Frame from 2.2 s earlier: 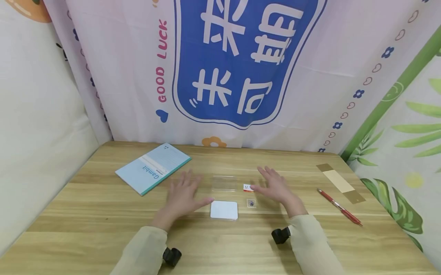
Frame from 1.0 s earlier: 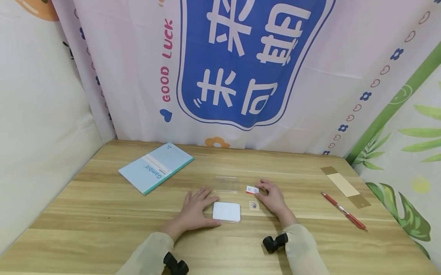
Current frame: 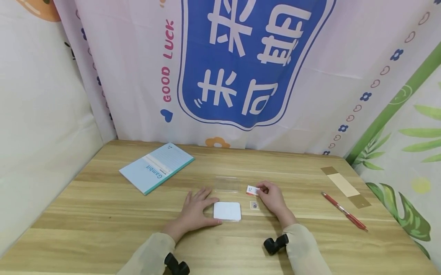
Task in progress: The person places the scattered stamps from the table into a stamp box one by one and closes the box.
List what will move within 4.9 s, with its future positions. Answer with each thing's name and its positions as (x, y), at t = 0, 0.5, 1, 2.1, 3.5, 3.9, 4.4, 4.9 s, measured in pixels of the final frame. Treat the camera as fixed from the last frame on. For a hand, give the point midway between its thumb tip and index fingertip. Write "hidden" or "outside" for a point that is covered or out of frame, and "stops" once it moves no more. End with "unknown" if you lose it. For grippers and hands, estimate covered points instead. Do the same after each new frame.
white stamp with red-orange stripe: (253, 190) (236, 195) (224, 208) (221, 211) stops
right hand: (251, 188) (234, 191) (223, 203) (220, 207) (250, 204) stops

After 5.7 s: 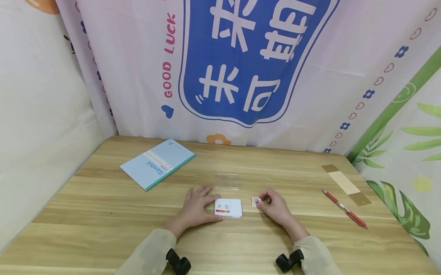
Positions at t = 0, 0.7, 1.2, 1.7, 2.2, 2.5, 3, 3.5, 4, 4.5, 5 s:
small beige stamp with dark picture: (256, 202) (256, 200) (240, 201) (238, 206) stops
clear plastic box lid: (228, 181) (228, 181) (228, 181) (228, 181) (228, 181) (228, 181) (228, 181) (228, 181) (228, 182) (228, 182) (227, 190)
right hand: (253, 201) (250, 198) (236, 199) (231, 205) (231, 205) (232, 201) (239, 181) (233, 179) (231, 181) (232, 180) (233, 189)

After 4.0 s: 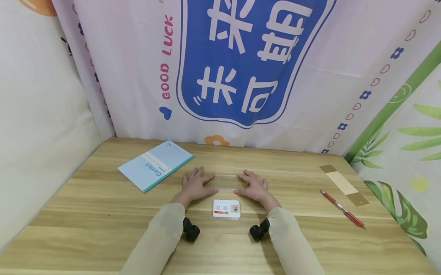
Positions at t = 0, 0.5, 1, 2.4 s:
clear plastic box lid: (226, 183) (226, 183) (225, 191) (227, 209)
left hand: (210, 181) (210, 181) (208, 190) (209, 208)
right hand: (230, 182) (230, 181) (231, 190) (231, 208)

